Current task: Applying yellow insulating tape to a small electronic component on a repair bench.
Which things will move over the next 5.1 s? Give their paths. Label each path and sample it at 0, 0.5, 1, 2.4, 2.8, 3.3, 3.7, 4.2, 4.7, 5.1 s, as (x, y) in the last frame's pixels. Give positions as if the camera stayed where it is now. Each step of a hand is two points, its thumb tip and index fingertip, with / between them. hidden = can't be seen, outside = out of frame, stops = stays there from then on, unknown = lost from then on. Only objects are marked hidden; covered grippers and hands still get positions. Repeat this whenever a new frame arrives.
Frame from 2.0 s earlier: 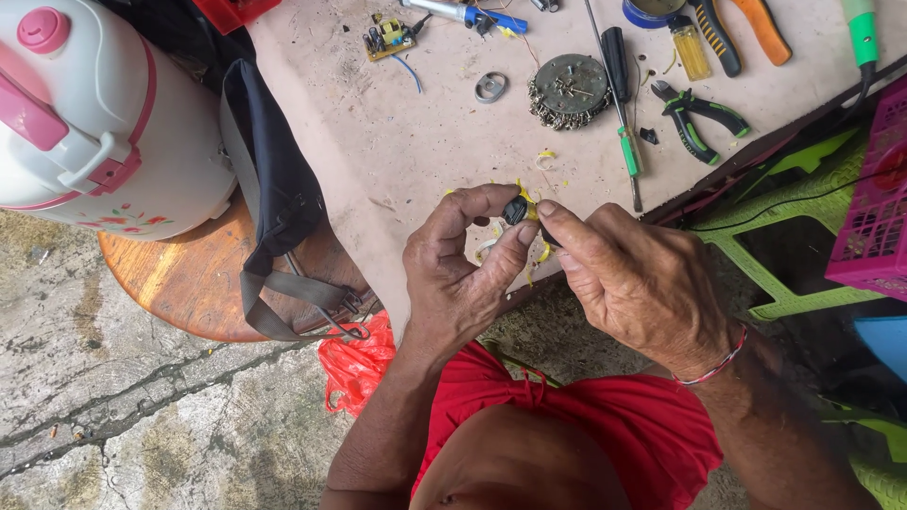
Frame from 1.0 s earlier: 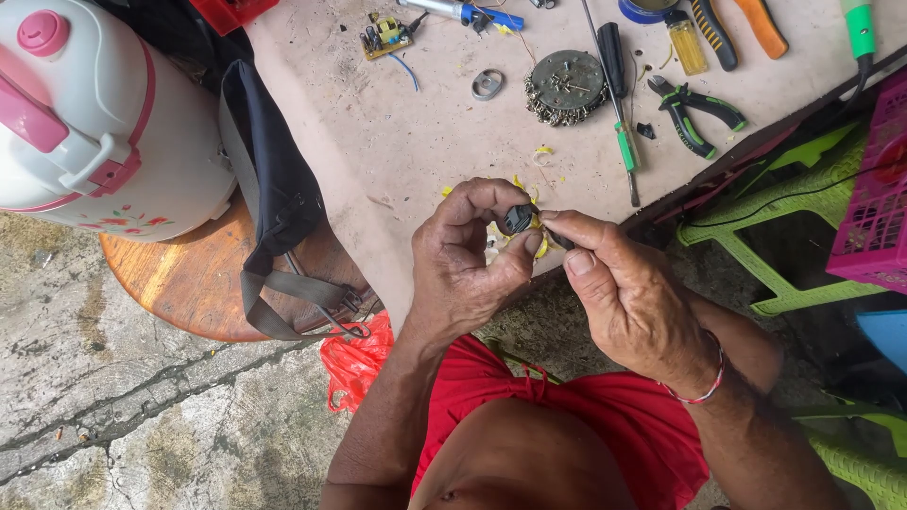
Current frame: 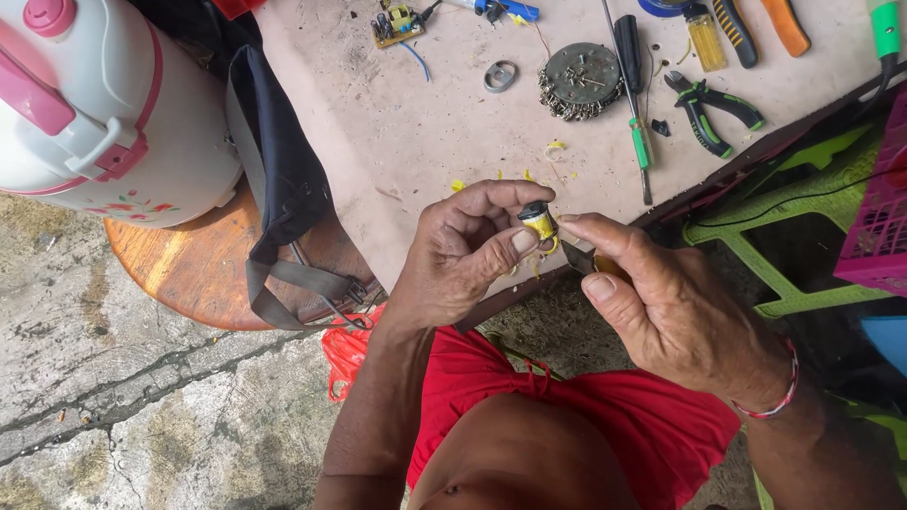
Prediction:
yellow-handled utility knife: (598, 264) (592, 266) (591, 266) (610, 265) (597, 267) (595, 247) (594, 264) (599, 251) (621, 228) (603, 247)
strip of yellow and white tape: hidden hidden hidden hidden hidden (571, 227) (565, 237) (568, 227) (586, 213) (568, 216)
left hand: (532, 240)/(547, 197) (539, 252)/(549, 205) (544, 256)/(551, 206) (529, 248)/(539, 200) (544, 252)/(555, 205) (546, 257)/(556, 213) (570, 263)/(564, 214) (545, 246)/(548, 202) (548, 241)/(553, 200) (555, 227)/(541, 191)
right hand: (592, 285)/(564, 223) (583, 288)/(564, 231) (583, 288)/(563, 234) (603, 282)/(585, 224) (588, 287)/(570, 231) (596, 274)/(587, 230) (592, 286)/(581, 237) (603, 270)/(599, 222) (621, 251)/(611, 209) (604, 258)/(596, 213)

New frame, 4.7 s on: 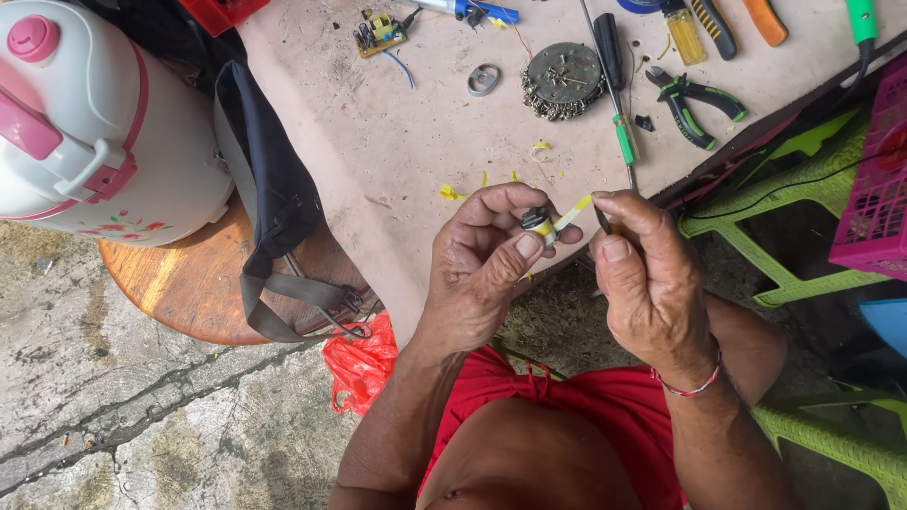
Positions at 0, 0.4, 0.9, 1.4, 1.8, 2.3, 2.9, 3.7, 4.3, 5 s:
small black transformer wrapped in yellow tape: (537, 222) (518, 217) (528, 217) (514, 202) (528, 215) (507, 220) (496, 195) (533, 201) (538, 208) (544, 208)
yellow-handled utility knife: (609, 227) (592, 247) (613, 232) (586, 245) (620, 199) (611, 250) (541, 217) (608, 209) (633, 207) (662, 192)
strip of yellow and white tape: (572, 214) (556, 218) (571, 210) (556, 220) (574, 190) (517, 238) (482, 198) (563, 185) (583, 185) (599, 183)
left hand: (536, 244)/(539, 202) (542, 229)/(528, 195) (539, 236)/(533, 200) (528, 222)/(522, 186) (534, 236)/(539, 193) (512, 243)/(525, 199) (466, 152)/(489, 134) (552, 217)/(517, 168) (532, 217)/(544, 190) (552, 229)/(549, 187)
right hand: (610, 250)/(598, 208) (594, 257)/(583, 213) (616, 246)/(604, 204) (590, 252)/(576, 211) (626, 212)/(609, 169) (611, 272)/(602, 201) (528, 232)/(531, 180) (574, 197)/(580, 188) (583, 190)/(598, 187) (614, 175)/(626, 175)

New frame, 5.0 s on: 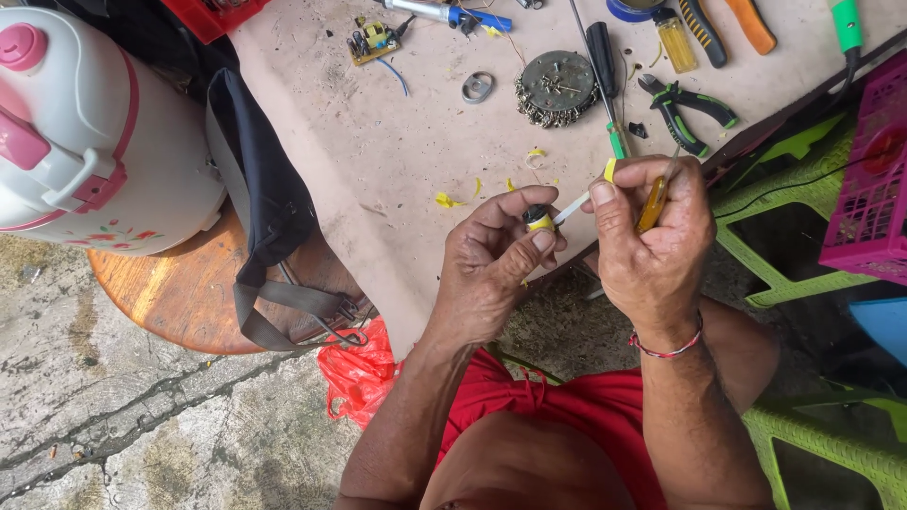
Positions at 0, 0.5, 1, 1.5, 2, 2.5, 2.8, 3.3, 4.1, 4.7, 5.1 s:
small black transformer wrapped in yellow tape: (539, 218) (523, 211) (509, 201) (503, 216) (490, 214) (480, 207) (465, 200) (503, 221) (514, 231) stops
yellow-handled utility knife: (655, 203) (646, 223) (657, 223) (675, 189) (729, 195) (561, 147) (562, 223) (588, 253) (571, 269) (549, 263) (540, 256)
strip of yellow and white tape: (592, 193) (577, 207) (580, 200) (584, 183) (654, 167) (523, 152) (476, 163) stops
left hand: (546, 238)/(543, 196) (544, 231)/(541, 189) (524, 213)/(521, 181) (496, 233)/(513, 194) (497, 228)/(499, 191) (471, 224)/(476, 182) (465, 219)/(452, 182) (501, 243)/(493, 193) (506, 246)/(517, 201) (516, 246)/(529, 208) (520, 238)/(528, 211)
right hand: (607, 186)/(619, 185) (595, 193)/(617, 193) (601, 190)/(625, 192) (621, 163)/(648, 168) (665, 154)/(698, 163) (546, 147)/(544, 118) (520, 234)/(526, 175) (535, 232)/(535, 231) (562, 283)/(550, 232) (555, 277)/(539, 237) (563, 259)/(540, 235)

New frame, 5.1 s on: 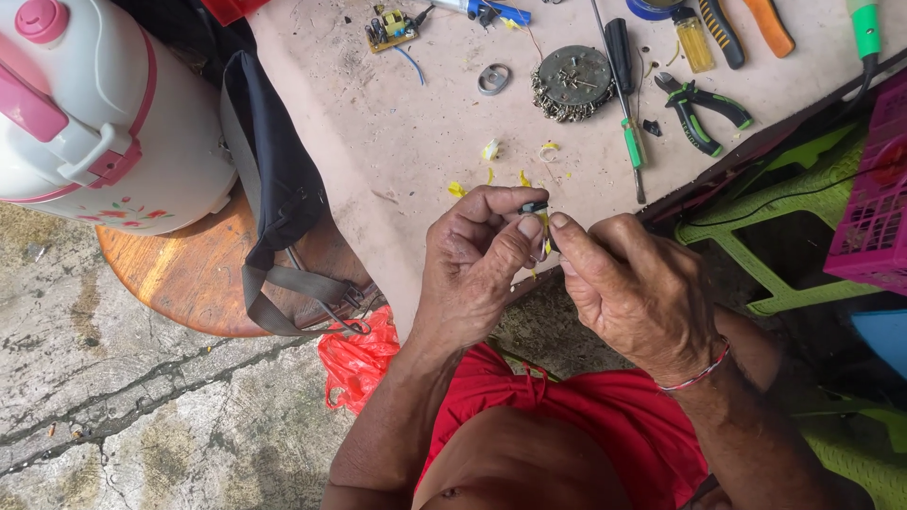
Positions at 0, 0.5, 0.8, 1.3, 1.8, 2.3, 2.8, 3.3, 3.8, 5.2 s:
small black transformer wrapped in yellow tape: (536, 213) (528, 216) (538, 219) (546, 224) (550, 238) (577, 228) (571, 250) (558, 250) (562, 253) (564, 260)
yellow-handled utility knife: (554, 244) (601, 257) (589, 264) (576, 257) (580, 253) (614, 252) (594, 271) (611, 281) (604, 287) (598, 294)
left hand: (536, 223)/(545, 198) (520, 220)/(533, 189) (532, 232)/(543, 194) (543, 236)/(554, 199) (551, 253)/(548, 223) (585, 269)/(570, 194) (581, 273)/(579, 216) (551, 262)/(575, 237) (545, 266)/(578, 237) (558, 291)/(579, 231)
right hand: (576, 248)/(555, 222) (594, 265)/(596, 220) (577, 274)/(578, 225) (575, 271)/(570, 227) (592, 274)/(576, 235) (612, 263)/(595, 230) (600, 285)/(589, 242) (615, 301)/(604, 250) (600, 302)/(592, 248) (591, 312)/(582, 266)

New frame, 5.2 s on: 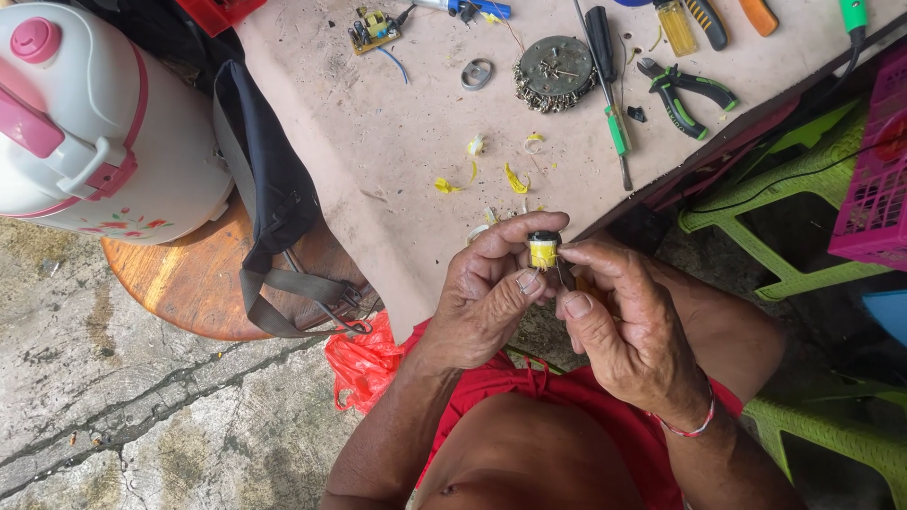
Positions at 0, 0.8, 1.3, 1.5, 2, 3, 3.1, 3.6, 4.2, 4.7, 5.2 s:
yellow-handled utility knife: (581, 282) (594, 261) (576, 279) (574, 282) (588, 282) (577, 284) (578, 284) (584, 287) (579, 278) (584, 274) (565, 262)
left hand: (537, 281)/(560, 220) (532, 255)/(542, 217) (537, 271)/(550, 218) (535, 270)/(547, 215) (537, 268)/(547, 214) (534, 266)/(541, 217) (535, 266)/(541, 216) (543, 268)/(547, 224) (551, 265)/(554, 213) (559, 267)/(555, 220) (554, 261)/(548, 218)
right hand: (574, 300)/(564, 254) (592, 287)/(588, 242) (581, 299)/(561, 255) (581, 300)/(562, 256) (574, 297)/(565, 247) (564, 301)/(562, 251) (563, 299)/(562, 250) (584, 286)/(589, 247) (588, 299)/(569, 243) (586, 293)/(580, 244) (572, 278)/(572, 244)

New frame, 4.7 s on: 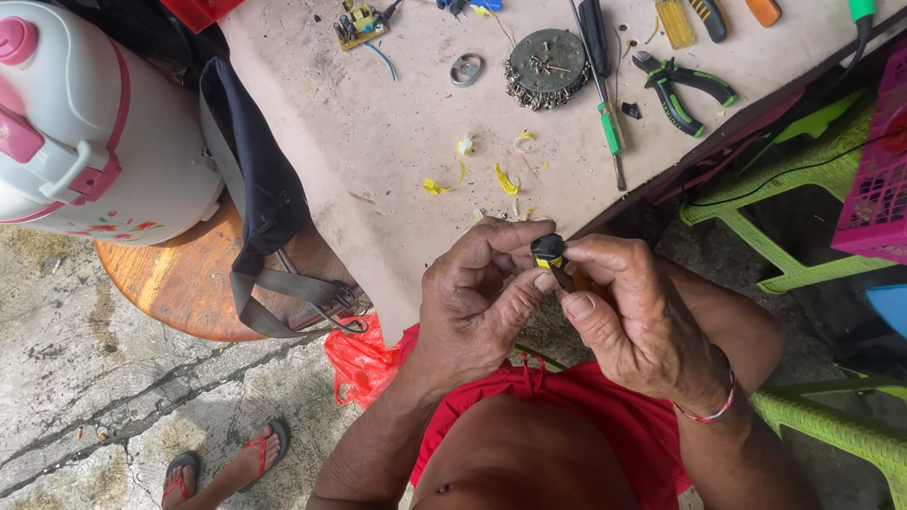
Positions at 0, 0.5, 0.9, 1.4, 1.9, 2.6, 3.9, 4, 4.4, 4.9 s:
small black transformer wrapped in yellow tape: (548, 252) (546, 249) (532, 249) (538, 260) (532, 250) (509, 251) (411, 156) (410, 155) (410, 156) (420, 165)
yellow-handled utility knife: (575, 282) (556, 270) (580, 284) (573, 282) (576, 287) (551, 270) (573, 136) stops
left hand: (547, 278)/(544, 228) (544, 269)/(539, 224) (536, 272)/(531, 227) (539, 279)/(529, 236) (532, 272)/(525, 225) (515, 273)/(496, 226) (415, 169)/(414, 146) (416, 168)/(414, 146) (418, 167)/(414, 146) (423, 178)/(422, 154)
right hand: (577, 302)/(572, 251) (563, 286)/(562, 251) (585, 291)/(578, 248) (569, 298)/(552, 247) (564, 295)/(547, 244) (563, 283)/(542, 236) (474, 155)/(463, 143) stops

